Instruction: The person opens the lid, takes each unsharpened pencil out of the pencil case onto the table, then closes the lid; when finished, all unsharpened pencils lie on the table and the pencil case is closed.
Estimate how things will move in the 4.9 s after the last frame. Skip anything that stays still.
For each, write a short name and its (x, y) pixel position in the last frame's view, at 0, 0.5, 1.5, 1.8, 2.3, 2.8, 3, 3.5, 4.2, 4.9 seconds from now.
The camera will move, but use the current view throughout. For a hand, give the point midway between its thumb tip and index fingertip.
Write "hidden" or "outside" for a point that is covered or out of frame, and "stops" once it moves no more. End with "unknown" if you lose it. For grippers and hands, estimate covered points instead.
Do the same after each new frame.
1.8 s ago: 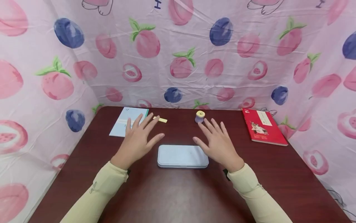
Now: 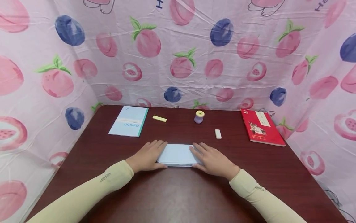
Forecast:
light blue pencil case: (181, 155) (181, 155) (181, 155) (182, 154) (182, 148) stops
left hand: (171, 155) (171, 155) (170, 154) (168, 151) (165, 146) (168, 148) (168, 148) (168, 153) stops
right hand: (195, 157) (196, 158) (197, 155) (199, 151) (201, 131) (197, 134) (196, 136) (196, 134) (202, 152) (203, 155)

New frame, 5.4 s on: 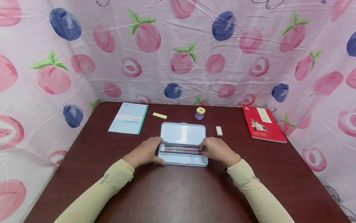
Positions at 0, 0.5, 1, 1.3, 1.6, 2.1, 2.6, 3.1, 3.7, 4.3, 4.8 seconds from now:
red unsharpened pencil: (184, 150) (184, 149) (189, 149) (194, 150) (199, 150) (207, 150) (214, 151) (219, 150) (224, 150) (228, 152) (227, 151)
right hand: (205, 153) (205, 152) (212, 151) (218, 152) (222, 152) (230, 153) (237, 153) (241, 153) (246, 154) (250, 154) (248, 153)

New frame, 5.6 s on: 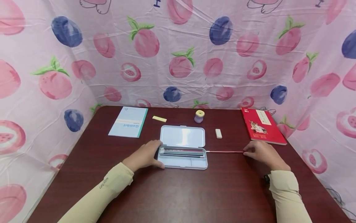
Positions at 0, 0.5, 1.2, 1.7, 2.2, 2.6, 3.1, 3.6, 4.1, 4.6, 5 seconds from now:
red unsharpened pencil: (182, 151) (182, 151) (182, 151) (182, 151) (183, 150) (183, 150) (183, 151) (183, 151) (183, 151) (188, 151) (195, 152)
right hand: (246, 153) (226, 149) (203, 155) (203, 156) (203, 155) (204, 155) (204, 156) (204, 156) (206, 155) (211, 154) (218, 156)

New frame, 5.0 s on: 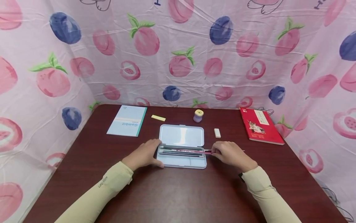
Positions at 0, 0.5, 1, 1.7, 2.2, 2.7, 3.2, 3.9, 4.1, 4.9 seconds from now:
red unsharpened pencil: (194, 152) (204, 153) (214, 155) (223, 157) (228, 159) stops
right hand: (216, 155) (226, 156) (235, 159) (244, 160) (249, 161) (249, 162) (248, 162) (238, 156) (228, 154) (203, 154)

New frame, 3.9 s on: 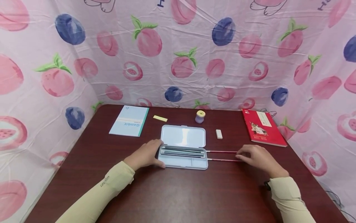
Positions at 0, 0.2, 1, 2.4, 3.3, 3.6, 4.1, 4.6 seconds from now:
dark blue unsharpened pencil: (183, 155) (183, 155) (183, 155) (183, 154) (185, 153) (187, 152) (196, 152) (205, 151)
right hand: (240, 158) (229, 155) (204, 155) (204, 155) (206, 154) (209, 155) (219, 154) (227, 154)

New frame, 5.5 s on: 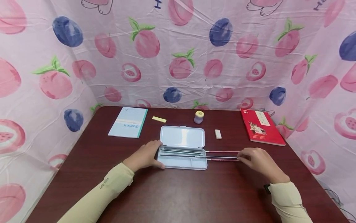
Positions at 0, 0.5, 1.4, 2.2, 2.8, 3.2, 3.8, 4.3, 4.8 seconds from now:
dark blue unsharpened pencil: (217, 157) (225, 160) (230, 165) stops
right hand: (242, 160) (248, 163) (254, 168) (251, 168) (240, 161) (214, 155) (201, 154) stops

